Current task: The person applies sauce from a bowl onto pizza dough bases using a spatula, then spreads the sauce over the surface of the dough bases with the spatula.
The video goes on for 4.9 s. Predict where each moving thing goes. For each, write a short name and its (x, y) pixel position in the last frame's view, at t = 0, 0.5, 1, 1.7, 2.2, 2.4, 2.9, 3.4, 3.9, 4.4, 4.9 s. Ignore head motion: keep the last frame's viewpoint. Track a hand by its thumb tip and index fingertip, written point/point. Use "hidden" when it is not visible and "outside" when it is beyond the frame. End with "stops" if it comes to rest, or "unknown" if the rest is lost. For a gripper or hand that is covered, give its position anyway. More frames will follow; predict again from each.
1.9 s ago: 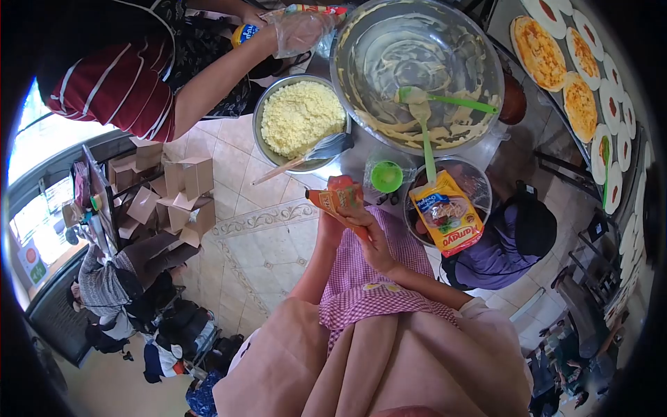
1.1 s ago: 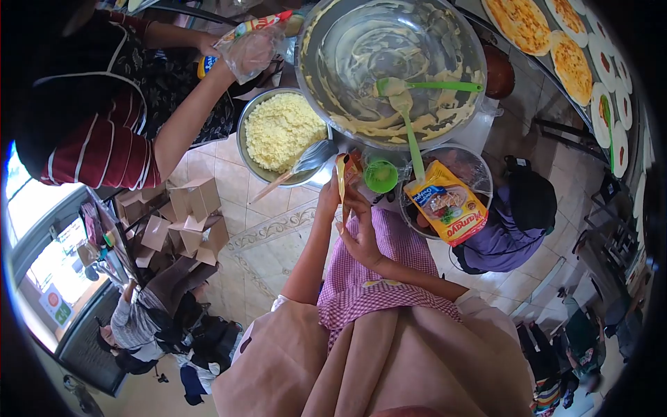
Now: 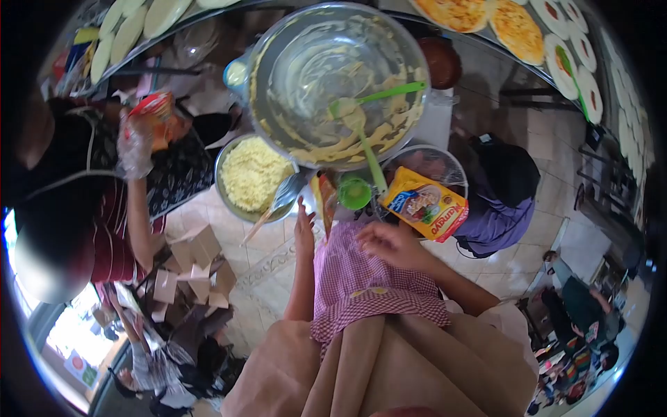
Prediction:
dark bowl of tomato sauce: (438, 64) (435, 63) (449, 73) (488, 223) (438, 310) (455, 329) (502, 355) (556, 330) (591, 291) (598, 275) (604, 241)
left hand: (299, 209)/(300, 198) (281, 243)/(278, 229) (266, 269)/(231, 253) (447, 233)/(448, 197) (421, 330)/(425, 298) (442, 347)/(444, 321) (498, 364)/(501, 346) (551, 334)/(555, 318) (584, 300)/(586, 286) (592, 289)/(590, 277) (600, 256)/(591, 245)
right hand: (368, 248)/(364, 233) (447, 83)/(445, 81) (463, 93)/(462, 92) (508, 245)/(506, 232) (487, 309)/(467, 299) (490, 331)/(475, 320) (513, 351)/(513, 342) (498, 337)/(495, 337) (542, 302)/(541, 301) (614, 211)/(614, 206) (595, 119)/(595, 111)

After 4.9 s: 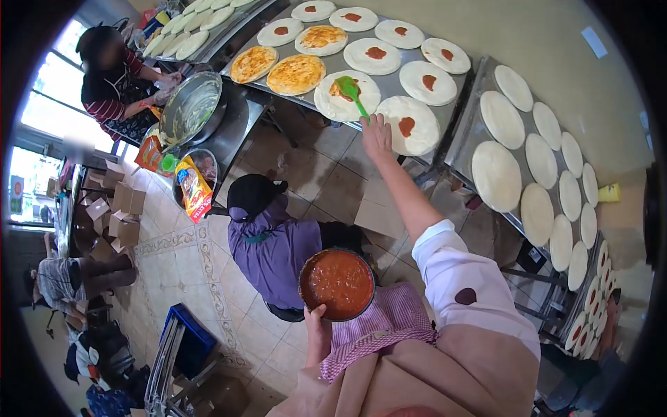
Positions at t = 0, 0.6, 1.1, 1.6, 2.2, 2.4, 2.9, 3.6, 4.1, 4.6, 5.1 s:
dark bowl of tomato sauce: (338, 285) (341, 246) (375, 169) (497, 159) (522, 145) (504, 137) (481, 117) (504, 103) (522, 116) (481, 139) (499, 162)
green spatula: (355, 98) (354, 94) (422, 127) (496, 186) (535, 146) (518, 132) (524, 119) (533, 93) (521, 142) (524, 169) (528, 187)
left hand: (322, 306)/(316, 286) (329, 269)/(320, 252) (360, 189)/(349, 173) (488, 171)/(473, 152) (518, 152)/(508, 144) (499, 143)/(489, 137) (475, 123)/(464, 117) (499, 108)/(490, 104) (517, 120)/(503, 106) (473, 145)/(465, 140) (493, 169)/(478, 157)
right hand: (367, 130)/(363, 119) (367, 106)/(368, 101) (455, 149)/(448, 142) (527, 202)/(523, 194) (566, 168)/(562, 161) (543, 149)/(541, 144) (545, 133)/(542, 129) (548, 109)/(547, 105) (546, 150)/(543, 144) (554, 190)/(552, 185) (562, 206)/(561, 200)

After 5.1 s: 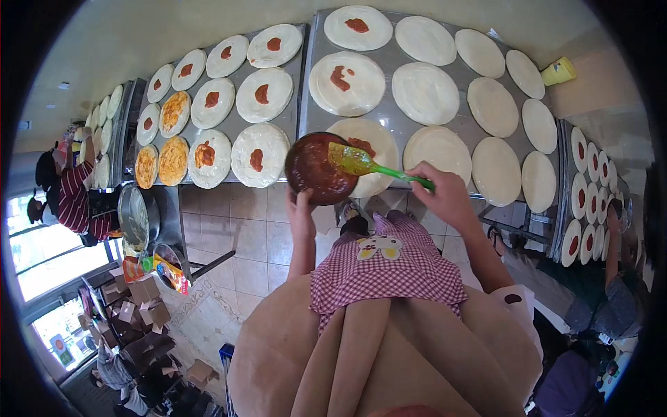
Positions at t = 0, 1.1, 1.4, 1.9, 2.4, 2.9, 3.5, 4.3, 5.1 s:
dark bowl of tomato sauce: (322, 168) (412, 172) (432, 137) (398, 99) (417, 84) (419, 61) (414, 60) (487, 68) (502, 86)
green spatula: (377, 168) (484, 172) (458, 146) (458, 93) (445, 88) (449, 61) (456, 45) (510, 63) (514, 94)
left hand: (307, 190)/(298, 177) (403, 193)/(390, 181) (419, 152)/(411, 140) (385, 112)/(378, 104) (407, 94)/(391, 81) (407, 69)/(401, 63) (403, 66)/(396, 61) (479, 74)/(475, 71) (499, 94)/(484, 81)
right hand: (416, 185)/(417, 175) (508, 190)/(509, 181) (478, 162)/(477, 154) (479, 114)/(481, 108) (464, 104)/(464, 100) (471, 83)/(468, 82) (475, 70)/(474, 66) (526, 86)/(525, 82) (529, 112)/(528, 109)

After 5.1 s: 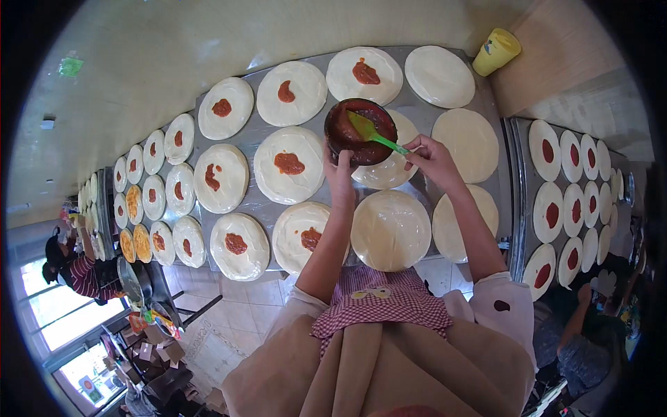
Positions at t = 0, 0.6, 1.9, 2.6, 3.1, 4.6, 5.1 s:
dark bowl of tomato sauce: (361, 132) (329, 180) (340, 205) (345, 224) (337, 244) (475, 236) (452, 200)
green spatula: (379, 139) (405, 145) (401, 195) (385, 252) (411, 280) (496, 249) (499, 195)
left hand: (348, 152)/(335, 135) (317, 203)/(313, 194) (324, 224)/(319, 204) (323, 241)/(325, 227) (317, 261)/(316, 241) (459, 254)/(451, 232) (436, 217)/(430, 201)
right hand: (408, 155)/(407, 150) (434, 165)/(437, 160) (421, 228)/(423, 221) (406, 283)/(408, 277) (428, 309)/(433, 305) (509, 266)/(511, 260) (513, 227)/(513, 222)

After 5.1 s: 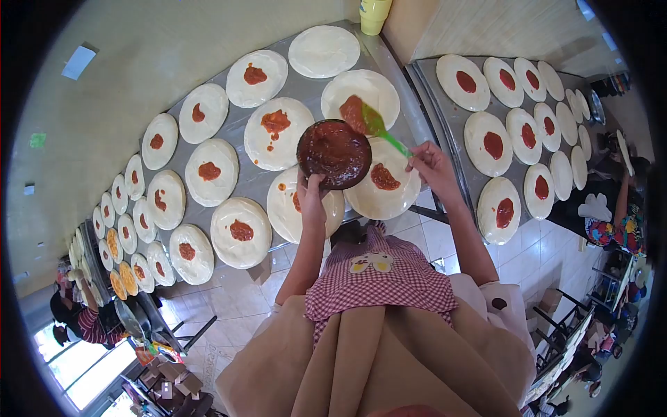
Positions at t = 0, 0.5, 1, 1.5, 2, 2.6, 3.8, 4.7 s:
dark bowl of tomato sauce: (333, 154) (327, 129) (325, 102) (288, 109) (254, 176) (294, 281) (256, 286) (285, 296)
green spatula: (382, 132) (370, 124) (340, 102) (334, 42) (400, 131) (394, 202) (423, 207) (420, 173)
left hand: (318, 175)/(313, 163) (315, 146)/(303, 132) (311, 118)/(303, 108) (275, 128)/(274, 118) (243, 204)/(239, 190) (297, 309)/(284, 290) (257, 314)/(247, 295) (287, 323)/(275, 304)
right hand: (412, 160)/(413, 155) (405, 140)/(407, 132) (368, 119)/(368, 116) (361, 56)/(359, 48) (415, 156)/(406, 148) (419, 223)/(415, 212) (445, 219)/(440, 208) (441, 191)/(437, 181)

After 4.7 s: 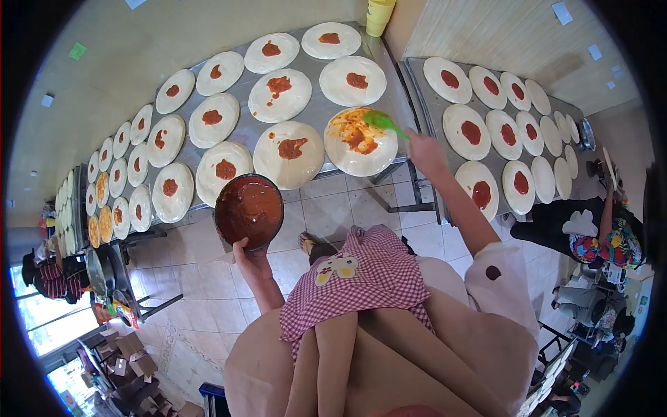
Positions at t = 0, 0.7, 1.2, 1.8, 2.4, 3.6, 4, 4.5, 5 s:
dark bowl of tomato sauce: (249, 212) (241, 200) (249, 193) (261, 194) (259, 200) (247, 203) (242, 210) (246, 211) (235, 211)
green spatula: (394, 126) (382, 170) (393, 156) (384, 183) (402, 167) (373, 149) (384, 154) (379, 166) (363, 152)
left hand: (244, 238)/(238, 223) (232, 226)/(227, 210) (239, 218)/(235, 202) (250, 219)/(246, 202) (249, 225)/(245, 208) (238, 229)/(233, 212) (236, 236)/(230, 219) (239, 236)/(233, 220) (229, 236)/(225, 221)
right hand: (413, 144)/(409, 135) (405, 185)/(403, 175) (403, 184)/(404, 173) (405, 206)/(405, 195) (426, 191)/(423, 179) (385, 175)/(387, 166) (404, 178)/(402, 166) (415, 184)/(410, 172) (391, 164)/(387, 153)

